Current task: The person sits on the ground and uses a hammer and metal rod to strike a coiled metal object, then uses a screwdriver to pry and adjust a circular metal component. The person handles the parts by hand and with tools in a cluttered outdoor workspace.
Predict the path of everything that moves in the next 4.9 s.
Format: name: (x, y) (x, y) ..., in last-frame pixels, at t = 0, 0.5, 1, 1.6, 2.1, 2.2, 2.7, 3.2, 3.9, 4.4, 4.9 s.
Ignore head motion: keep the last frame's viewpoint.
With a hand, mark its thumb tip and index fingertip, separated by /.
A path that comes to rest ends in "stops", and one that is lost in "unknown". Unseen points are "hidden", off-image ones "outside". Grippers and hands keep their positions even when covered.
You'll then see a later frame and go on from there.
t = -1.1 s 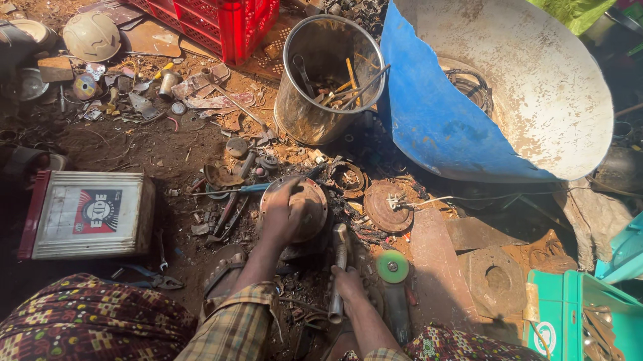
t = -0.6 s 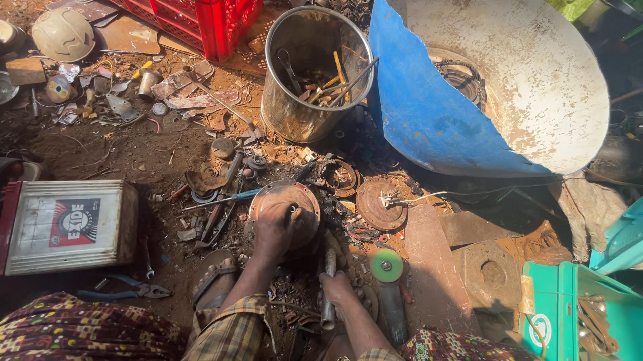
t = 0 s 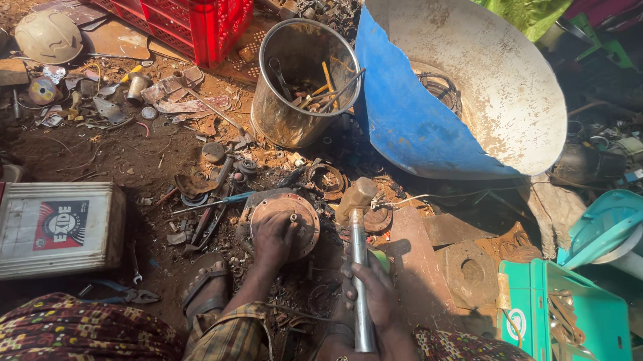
steel-handled hammer: (359, 253) (324, 249) (363, 240) (325, 245) (336, 239) (317, 247) (356, 236) (321, 286) (309, 286) stops
round rusty fan motor housing with shaft: (285, 227) (291, 212) (288, 229) (293, 209) (292, 221) (290, 217) (289, 224) (289, 224) (293, 221) (303, 208) (315, 215)
left hand: (297, 225)/(293, 213) (301, 222)/(300, 210) (297, 229)/(293, 218) (302, 221)/(301, 207) (299, 226)/(296, 212) (297, 222)/(295, 209) (294, 225)/(271, 200) (276, 217)/(255, 205) (269, 201)/(257, 210) (261, 187)/(296, 188) (275, 181)/(306, 181)
right hand: (357, 267)/(350, 254) (319, 264)/(320, 242) (351, 260)/(349, 247) (321, 264)/(318, 247) (327, 262)/(323, 246) (313, 265)/(310, 258) (348, 241)/(349, 240) (318, 277)/(333, 266) (313, 228)/(324, 220) (307, 225)/(317, 212) (353, 201)/(325, 205)

